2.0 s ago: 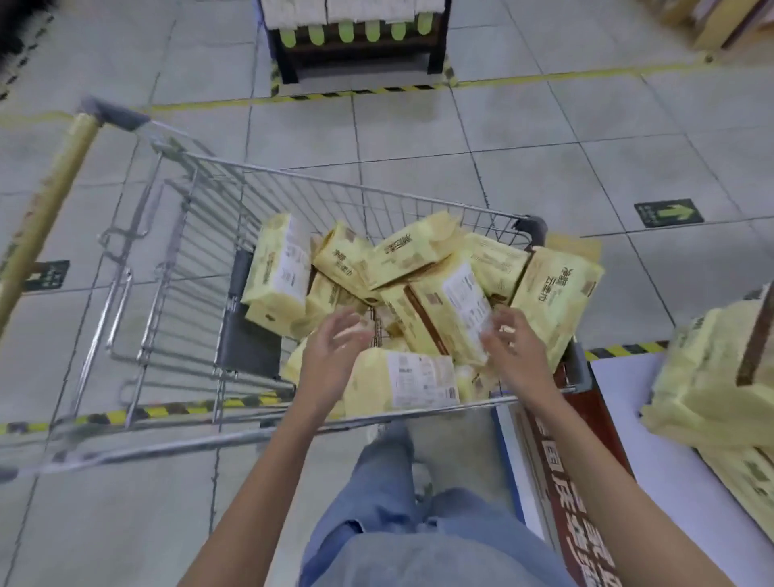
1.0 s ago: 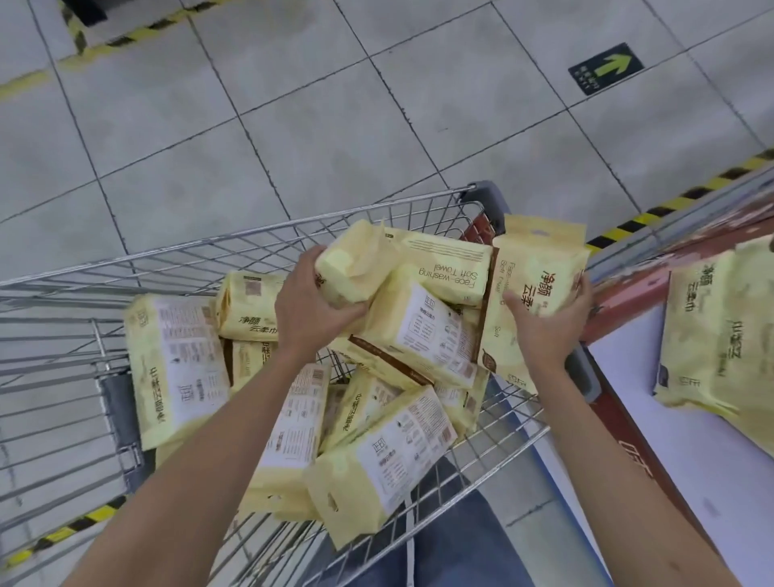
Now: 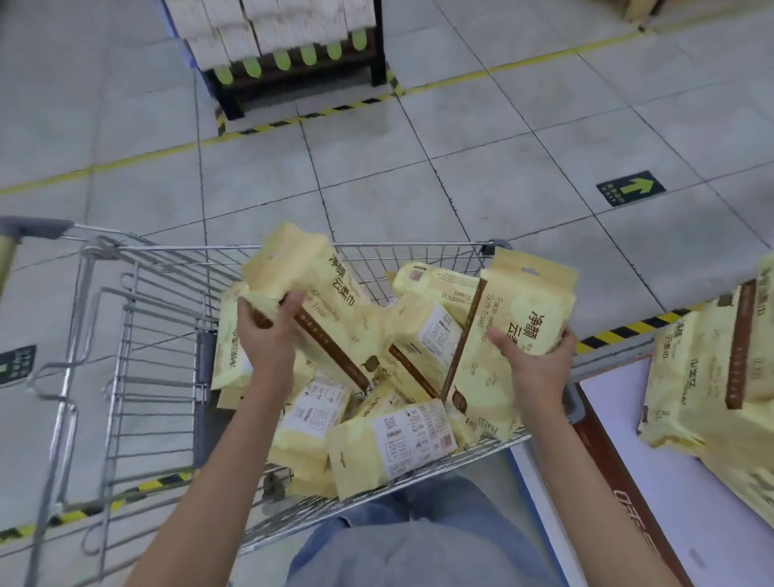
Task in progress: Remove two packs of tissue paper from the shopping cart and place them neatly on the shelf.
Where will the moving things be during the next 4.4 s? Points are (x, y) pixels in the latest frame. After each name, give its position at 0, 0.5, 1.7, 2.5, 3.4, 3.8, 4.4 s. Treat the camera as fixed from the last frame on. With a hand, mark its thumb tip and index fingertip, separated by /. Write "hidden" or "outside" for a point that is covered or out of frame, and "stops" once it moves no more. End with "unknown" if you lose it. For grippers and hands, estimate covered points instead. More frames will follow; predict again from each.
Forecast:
yellow tissue pack: (508, 345) (532, 421) outside hidden hidden hidden hidden
yellow tissue pack: (317, 309) (358, 394) outside outside outside hidden hidden
left hand: (302, 290)/(276, 283) (297, 357)/(310, 365) outside outside outside outside outside
right hand: (488, 332)/(547, 317) (511, 416)/(571, 404) outside unknown

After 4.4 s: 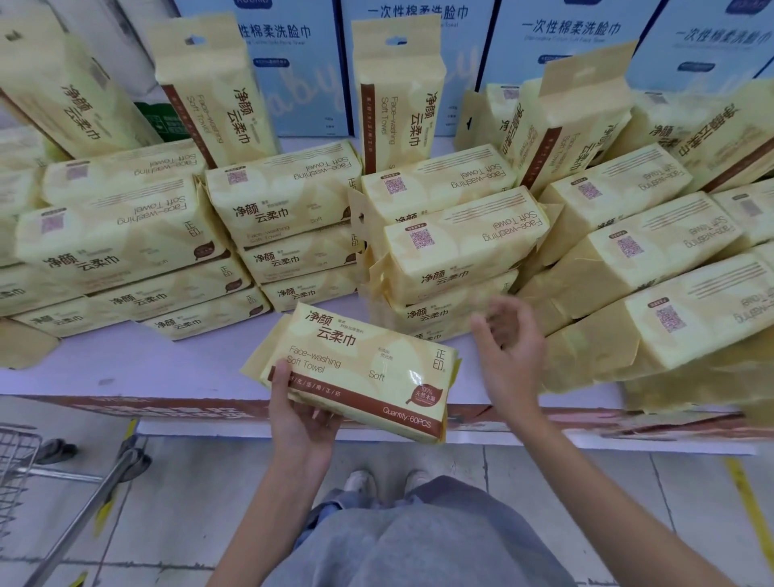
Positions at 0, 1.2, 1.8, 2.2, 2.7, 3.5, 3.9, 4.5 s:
yellow tissue pack: (360, 369) (427, 362) (435, 362) (453, 353) (452, 354) (452, 354) hidden hidden
left hand: (291, 359)/(315, 361) (392, 407)/(378, 363) (402, 370)/(391, 371) (422, 359)/(405, 361) (378, 384)/(362, 379) outside outside outside
right hand: (468, 311)/(485, 299) (469, 334)/(475, 337) (463, 344)/(472, 354) (475, 338)/(481, 354) (453, 378)/(449, 377) outside/(227, 571) outside outside

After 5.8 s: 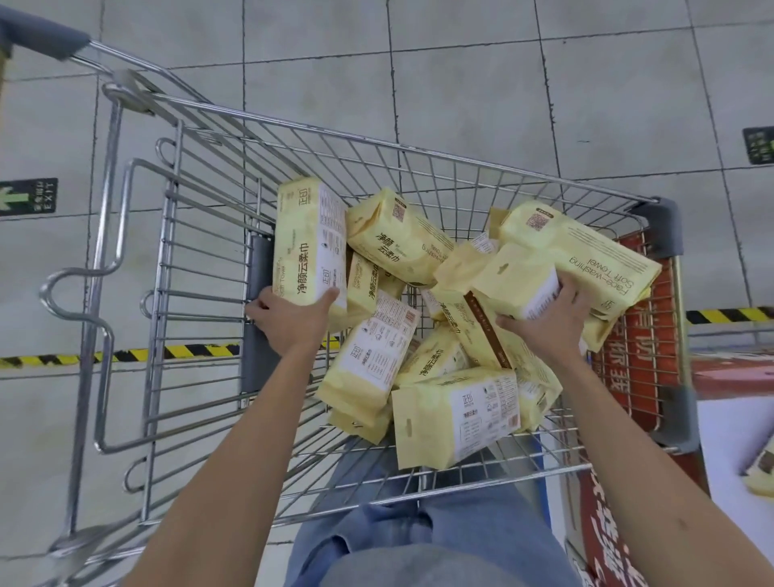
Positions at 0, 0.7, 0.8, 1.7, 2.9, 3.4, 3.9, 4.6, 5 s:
yellow tissue pack: (310, 248) (324, 311) (331, 326) outside outside outside outside outside outside
yellow tissue pack: (514, 290) (546, 321) (582, 335) outside outside outside outside outside outside
left hand: (335, 288)/(273, 294) (332, 350)/(290, 349) (332, 368)/(295, 361) (471, 568)/(470, 482) outside outside outside outside outside
right hand: (492, 315)/(556, 276) (510, 361)/(580, 303) (526, 368)/(613, 313) outside outside outside outside outside outside

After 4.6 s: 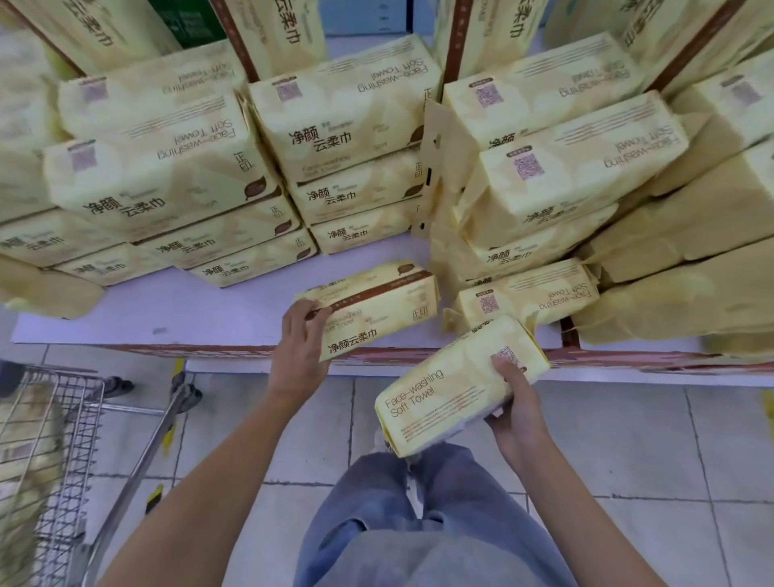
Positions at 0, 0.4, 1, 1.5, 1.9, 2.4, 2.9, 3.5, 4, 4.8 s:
yellow tissue pack: (369, 309) (374, 301) (381, 320) (358, 329) (470, 330) (571, 283) (559, 285) (547, 310) stops
yellow tissue pack: (460, 385) (460, 387) (459, 395) (478, 388) (541, 422) (572, 434) (563, 434) (580, 427) (560, 397) (569, 306)
left hand: (326, 355)/(326, 310) (353, 342)/(332, 309) (351, 315)/(345, 324) (324, 356)/(319, 334) (451, 362)/(402, 311) (540, 324)/(493, 261) (530, 330)/(478, 277) (480, 336)/(448, 321) (564, 404)/(554, 399) (589, 378)/(532, 288)
right hand: (489, 363)/(490, 354) (487, 367)/(485, 353) (485, 373)/(489, 359) (508, 372)/(504, 368) (585, 411)/(575, 405) (621, 424)/(604, 416) (610, 419)/(603, 418) (642, 416)/(617, 386) (649, 343)/(582, 328) (690, 390)/(616, 318)

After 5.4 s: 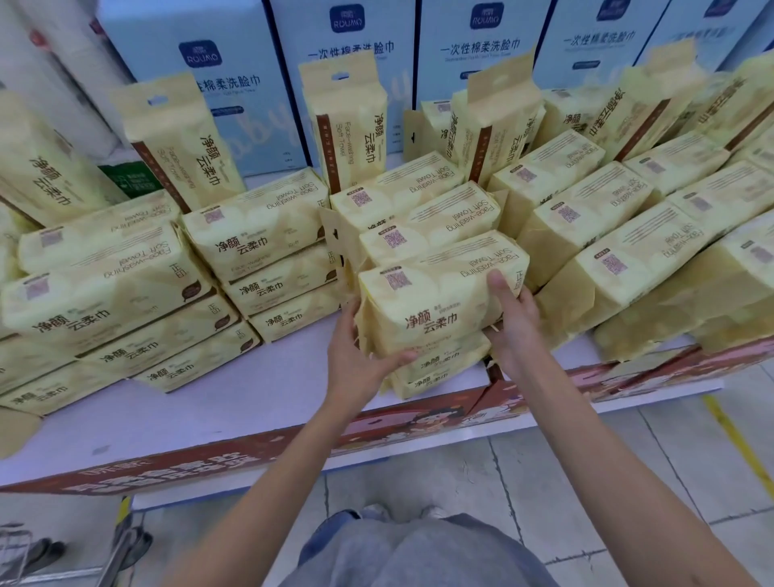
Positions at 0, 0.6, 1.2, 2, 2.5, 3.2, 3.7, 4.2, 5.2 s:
yellow tissue pack: (443, 294) (462, 282) (447, 294) stops
left hand: (421, 354)/(370, 297) (444, 342)/(389, 292) (434, 349)/(367, 312) outside outside outside outside outside outside
right hand: (488, 274)/(498, 269) (495, 265)/(518, 281) (502, 307)/(502, 310) (357, 578)/(347, 545) outside outside outside outside outside

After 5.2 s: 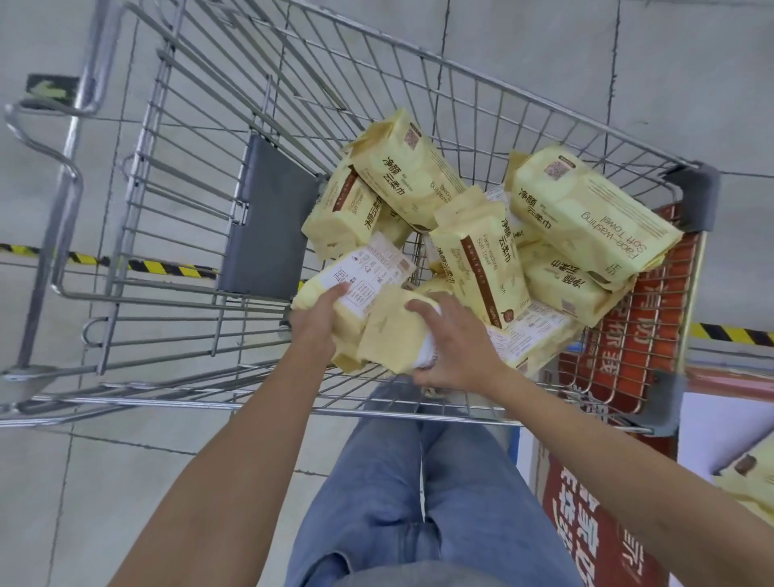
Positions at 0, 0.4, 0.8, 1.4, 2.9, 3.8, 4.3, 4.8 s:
yellow tissue pack: (357, 284) (350, 292) (365, 276) (415, 272) outside outside outside outside
yellow tissue pack: (414, 333) (430, 288) (498, 280) (665, 373) outside outside outside outside
left hand: (349, 283)/(315, 303) (350, 295)/(314, 306) (351, 290)/(330, 280) (368, 306)/(377, 292) outside outside outside outside
right hand: (410, 373)/(409, 306) (413, 333)/(440, 272) (461, 298)/(522, 257) outside outside outside outside outside

